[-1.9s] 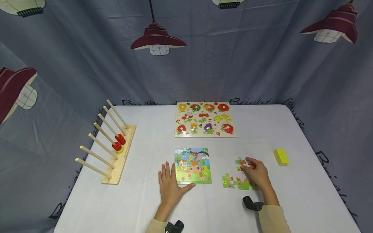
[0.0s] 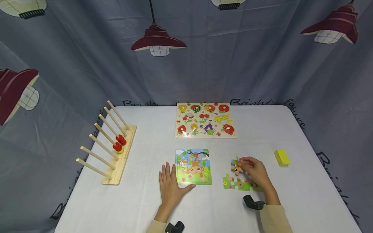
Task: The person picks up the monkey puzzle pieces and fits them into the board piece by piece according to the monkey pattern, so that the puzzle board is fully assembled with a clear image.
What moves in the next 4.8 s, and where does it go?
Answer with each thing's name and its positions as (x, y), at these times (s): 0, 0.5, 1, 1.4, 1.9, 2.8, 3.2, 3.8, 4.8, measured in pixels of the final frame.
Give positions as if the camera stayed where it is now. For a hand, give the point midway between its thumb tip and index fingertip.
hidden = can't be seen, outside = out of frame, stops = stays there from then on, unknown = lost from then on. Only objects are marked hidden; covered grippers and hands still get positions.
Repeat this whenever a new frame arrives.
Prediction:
monkey face center puzzle piece: (237, 166) (206, 168) (193, 166) stops
right hand: (243, 162) (214, 164) (199, 164) (199, 163) (199, 163) (194, 175) (193, 177) (194, 177) (245, 163)

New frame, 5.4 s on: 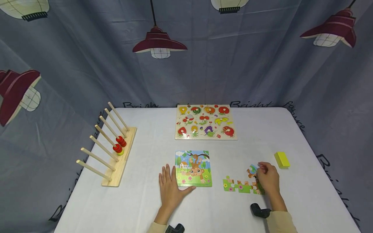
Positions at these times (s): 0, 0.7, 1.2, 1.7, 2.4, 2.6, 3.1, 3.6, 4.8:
blue puzzle piece with monkey ear and tree: (254, 171) (254, 170) (254, 170) (254, 172) (234, 164) (221, 163) (204, 164) (203, 166) (203, 167)
right hand: (265, 167) (258, 171) (258, 172) (262, 171) (243, 164) (230, 162) (212, 164) (210, 166) (206, 169)

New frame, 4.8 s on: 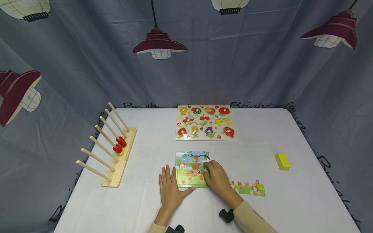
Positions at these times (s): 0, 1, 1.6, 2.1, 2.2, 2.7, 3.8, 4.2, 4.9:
right hand: (207, 169) (200, 177) (201, 177) (218, 175) (223, 175) (237, 177) (233, 187) stops

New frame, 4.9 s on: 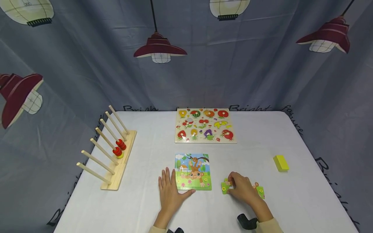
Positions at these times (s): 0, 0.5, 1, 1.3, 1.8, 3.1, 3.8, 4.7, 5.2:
green corner puzzle piece with flowers: (226, 187) (214, 184) (192, 181) (186, 178) (183, 181) stops
right hand: (232, 188) (220, 184) (197, 178) (191, 177) (187, 178) (186, 182) (207, 175) (246, 178) (247, 185)

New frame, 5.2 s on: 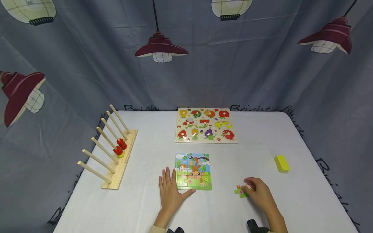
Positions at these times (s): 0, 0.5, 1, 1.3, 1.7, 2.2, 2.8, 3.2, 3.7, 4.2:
green edge puzzle piece with pink flower: (243, 192) (244, 191) (243, 190) (243, 190) (243, 189) (240, 191) (214, 179) (198, 180) (193, 181) (192, 182)
right hand: (247, 185) (245, 191) (245, 190) (246, 187) (246, 187) (246, 187) (223, 176) (206, 176) (200, 178) (199, 179)

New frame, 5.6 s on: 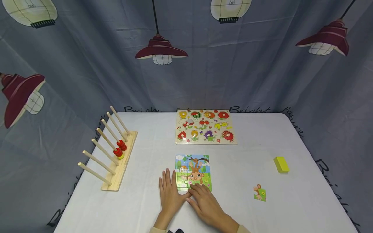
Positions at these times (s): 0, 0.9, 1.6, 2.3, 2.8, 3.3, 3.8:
right hand: (191, 196) (195, 195) (239, 180) (270, 184) (264, 192) stops

